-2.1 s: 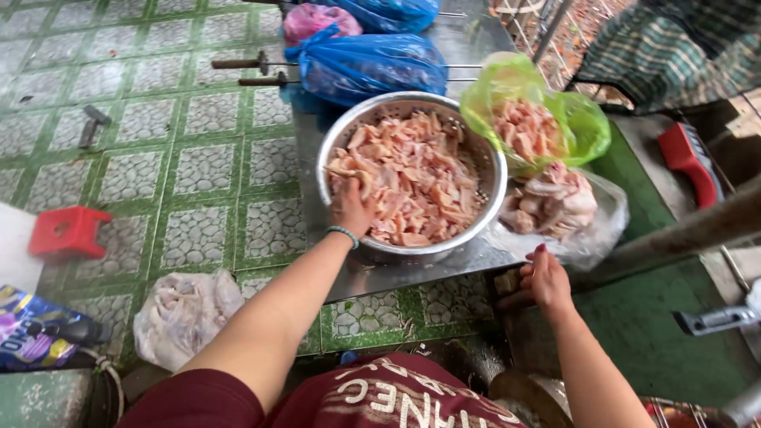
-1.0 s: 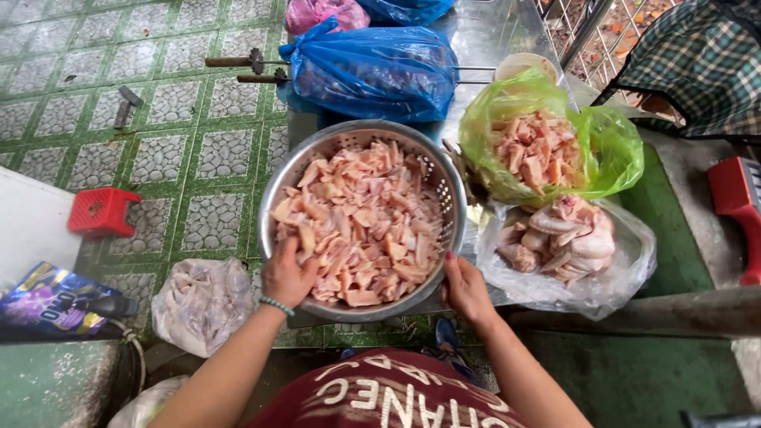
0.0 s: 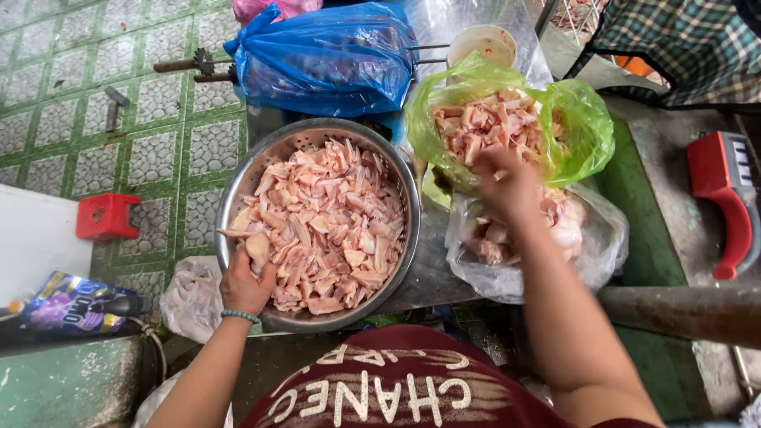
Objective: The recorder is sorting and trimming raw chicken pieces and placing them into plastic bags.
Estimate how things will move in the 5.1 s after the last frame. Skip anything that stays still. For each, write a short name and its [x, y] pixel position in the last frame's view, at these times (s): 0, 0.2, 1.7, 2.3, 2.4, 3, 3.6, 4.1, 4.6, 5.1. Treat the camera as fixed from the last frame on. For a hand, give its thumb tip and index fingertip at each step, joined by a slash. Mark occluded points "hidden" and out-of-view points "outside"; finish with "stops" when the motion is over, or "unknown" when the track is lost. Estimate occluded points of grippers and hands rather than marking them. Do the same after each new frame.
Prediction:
steel colander of chicken pieces: [319, 224] [318, 226] [284, 240] [282, 249] stops
green plastic bag of chicken: [505, 128] [501, 133] [484, 147] stops
wooden-handled knife: hidden hidden hidden [440, 277] [439, 278] [456, 270] [476, 260] [349, 269] [395, 286] [390, 290]
large skin-on chicken piece: [252, 245] [257, 247] [253, 243] [265, 244] [282, 239] [349, 229] [336, 220] [328, 222] [329, 221] [335, 224]
left hand: [270, 263]/[254, 247] [270, 263]/[256, 250] [268, 259]/[254, 248] [270, 245]/[264, 234] [276, 236]/[279, 219] [336, 233]/[341, 216] [345, 239]/[340, 213] [340, 244]/[324, 211] [338, 242]/[326, 211] [345, 245]/[328, 211]
right hand: [481, 166]/[478, 157] [530, 167]/[549, 140] [446, 162]/[439, 161] [443, 297]/[441, 302] [438, 290]/[441, 297] [431, 247]/[441, 232] [450, 291]/[450, 251] [346, 283]/[354, 230] [377, 241]/[372, 240] [374, 248]/[368, 231]

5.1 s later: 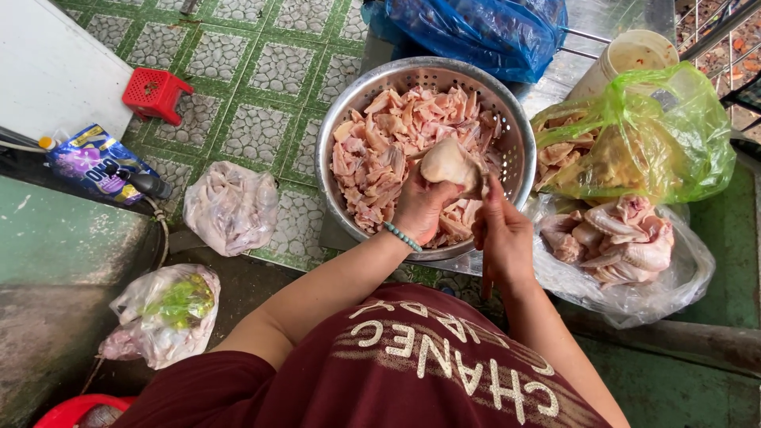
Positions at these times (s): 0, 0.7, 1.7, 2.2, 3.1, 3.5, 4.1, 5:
wooden-handled knife: [486, 244] [493, 249] [511, 227] [510, 226] [555, 272] [552, 303] [533, 293] [526, 336]
large skin-on chicken piece: [451, 166] [452, 168] [460, 172] [467, 186] [462, 189] [474, 197] [492, 216] [479, 218]
left hand: [455, 188]/[445, 153] [455, 189]/[445, 156] [457, 197]/[452, 166] [458, 208]/[454, 171] [439, 179]/[453, 170] [454, 191]/[467, 180] [471, 206]/[482, 193] [462, 209]/[466, 198]
right hand: [490, 199]/[482, 184] [494, 199]/[495, 177] [521, 200]/[507, 199] [525, 195]/[509, 190] [573, 252]/[544, 230] [540, 292]/[543, 267] [550, 261]/[530, 265] [534, 332]/[537, 331]

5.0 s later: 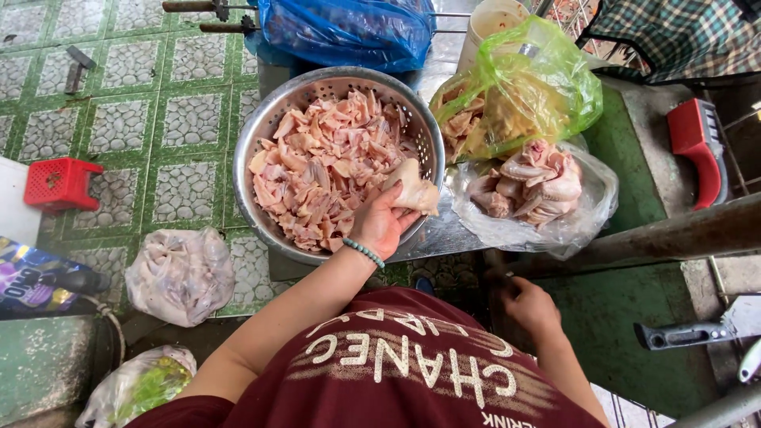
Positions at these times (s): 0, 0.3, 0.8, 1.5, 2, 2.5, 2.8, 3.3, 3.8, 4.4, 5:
wooden-handled knife: [499, 283] [516, 250] [571, 220] [527, 209] [461, 189] [459, 192] [452, 212] [387, 199] [392, 186] [474, 204] [465, 209]
large skin-on chicken piece: [413, 189] [480, 210] [593, 152] [551, 148] [541, 150] stops
small chicken strip: hidden hidden hidden hidden hidden hidden [346, 187] [374, 185] [383, 181] [355, 154] [364, 159]
left hand: [398, 187]/[400, 176] [462, 201]/[465, 192] [491, 169]/[486, 168] [317, 141]/[317, 137] [327, 181]/[339, 158] [328, 148]/[317, 136] [347, 195]/[346, 191] [374, 201]/[370, 199] [393, 199]/[390, 193] [341, 162]/[330, 150] [352, 205]/[354, 192]
right hand: [504, 277]/[508, 275] [503, 231]/[498, 225] [588, 162]/[590, 164] [520, 165]/[520, 170] [437, 179]/[441, 184] [443, 180]/[444, 187] [441, 174]/[428, 189] [383, 205]/[380, 179] [392, 192]/[396, 178] [469, 180]/[471, 188] [463, 191]/[450, 198]

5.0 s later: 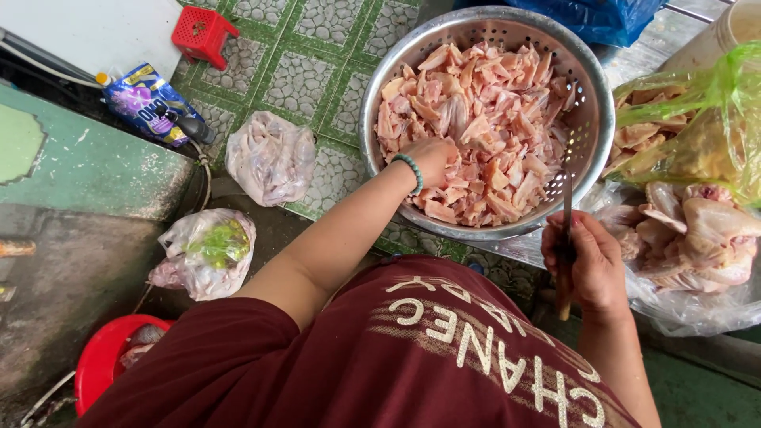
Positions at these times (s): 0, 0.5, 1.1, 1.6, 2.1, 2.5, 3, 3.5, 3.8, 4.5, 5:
wooden-handled knife: [566, 241] [525, 230] [489, 196] [517, 253] [507, 194] [554, 237] [552, 226] [555, 227] [560, 233] [579, 189] [554, 160]
small chicken strip: hidden [449, 158] [479, 183] [509, 189] [502, 191] [505, 189] hidden hidden hidden hidden hidden
small chicken strip: hidden hidden hidden hidden hidden hidden hidden hidden hidden [539, 113] [552, 134]
left hand: [438, 175]/[448, 162] [439, 185]/[441, 177] [470, 184]/[473, 179] [499, 199]/[508, 190] [493, 197]/[490, 194] [504, 204]/[506, 203] [471, 147]/[476, 135] [515, 104]/[516, 109] [522, 110]/[518, 103] [534, 121]/[527, 127] [549, 139]/[563, 137]
right hand: [575, 221]/[555, 221] [525, 208]/[503, 205] [486, 201]/[490, 173] [528, 172]/[520, 181] [504, 199]/[513, 187] [567, 177]/[554, 190] [569, 196]/[546, 202] [573, 202]/[551, 203] [596, 203]/[555, 198] [619, 154]/[573, 156] [555, 169]/[577, 137]

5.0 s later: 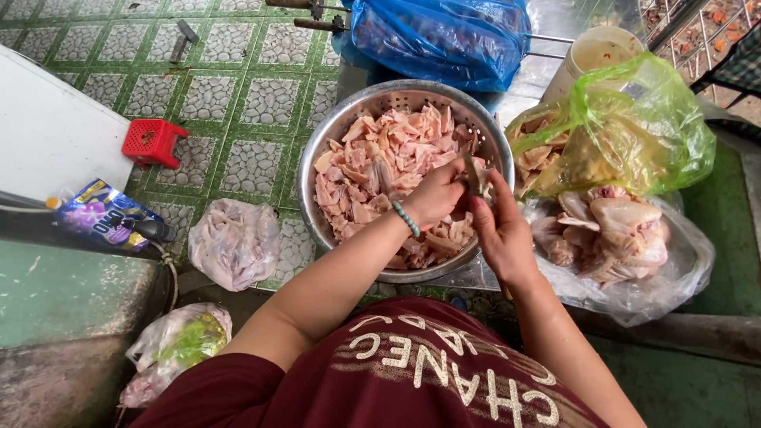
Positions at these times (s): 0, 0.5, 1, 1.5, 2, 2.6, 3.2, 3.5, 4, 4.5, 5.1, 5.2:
wooden-handled knife: [478, 196] [465, 186] [477, 275] [471, 288] [448, 224] [514, 280] [509, 222] [526, 248] [542, 256] [552, 250] [544, 208] [529, 205]
small chicken strip: [473, 174] [464, 191] [482, 224] [451, 200] [445, 218] [497, 219] [502, 207] [511, 212] hidden hidden hidden hidden
small chicken strip: hidden hidden hidden hidden hidden hidden hidden hidden hidden [476, 163] [486, 173] [486, 176]
left hand: [472, 179]/[483, 174] [460, 193]/[466, 198] [468, 225]/[474, 232] [443, 206]/[453, 196] [437, 212]/[458, 206] [491, 229]/[509, 223] [483, 210]/[496, 205] [509, 225]/[514, 227] [445, 182]/[441, 183] [466, 166]/[466, 166] [483, 166]/[481, 165] [484, 171]/[485, 169]
right hand: [479, 204]/[491, 174] [469, 199]/[483, 179] [503, 207]/[500, 208] [495, 219]/[479, 204] [446, 239]/[469, 198] [514, 202]/[518, 198] [511, 221]/[508, 202] [532, 206]/[518, 216] [555, 222]/[541, 226] [557, 217]/[537, 220] [554, 174]/[525, 165] [534, 173]/[510, 159]

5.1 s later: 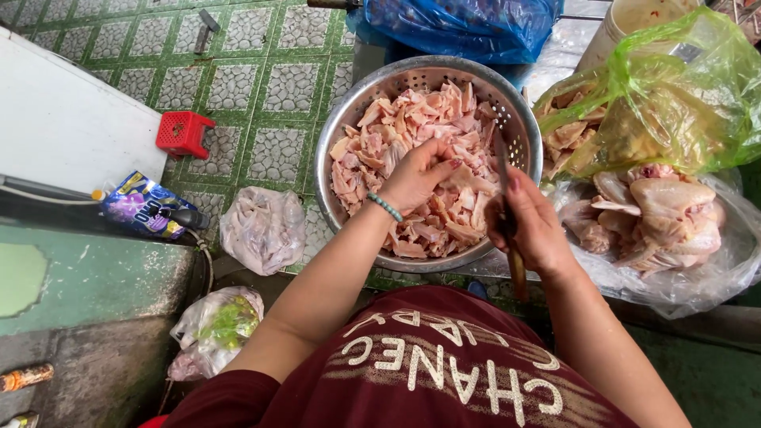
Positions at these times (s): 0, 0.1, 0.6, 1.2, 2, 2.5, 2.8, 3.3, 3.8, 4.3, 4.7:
wooden-handled knife: [509, 218] [493, 215] [479, 225] [481, 228] [523, 258] [540, 247] [525, 254] [462, 195] [489, 169] [506, 167] [492, 174]
raw chicken wing: [396, 156] [396, 156] [396, 156] [396, 156] [396, 156] [396, 156] [376, 135] [437, 169] [460, 157] [470, 156] [463, 158]
left hand: [455, 166]/[453, 165] [455, 172]/[457, 170] [451, 187]/[452, 175] [460, 190]/[456, 186] [394, 179]/[393, 175] [407, 162]/[408, 169] [388, 132]/[386, 130] [402, 144]/[405, 136] [435, 179]/[425, 152] [403, 157]/[404, 161] [428, 164]/[430, 167]
right hand: [517, 182]/[492, 168] [494, 181]/[475, 163] [470, 196]/[462, 174] [476, 198]/[466, 187] [530, 212]/[520, 214] [554, 205]/[538, 208] [497, 200]/[507, 181] [445, 155]/[446, 156] [461, 152]/[462, 160] [476, 147]/[482, 161] [461, 157]/[473, 166]

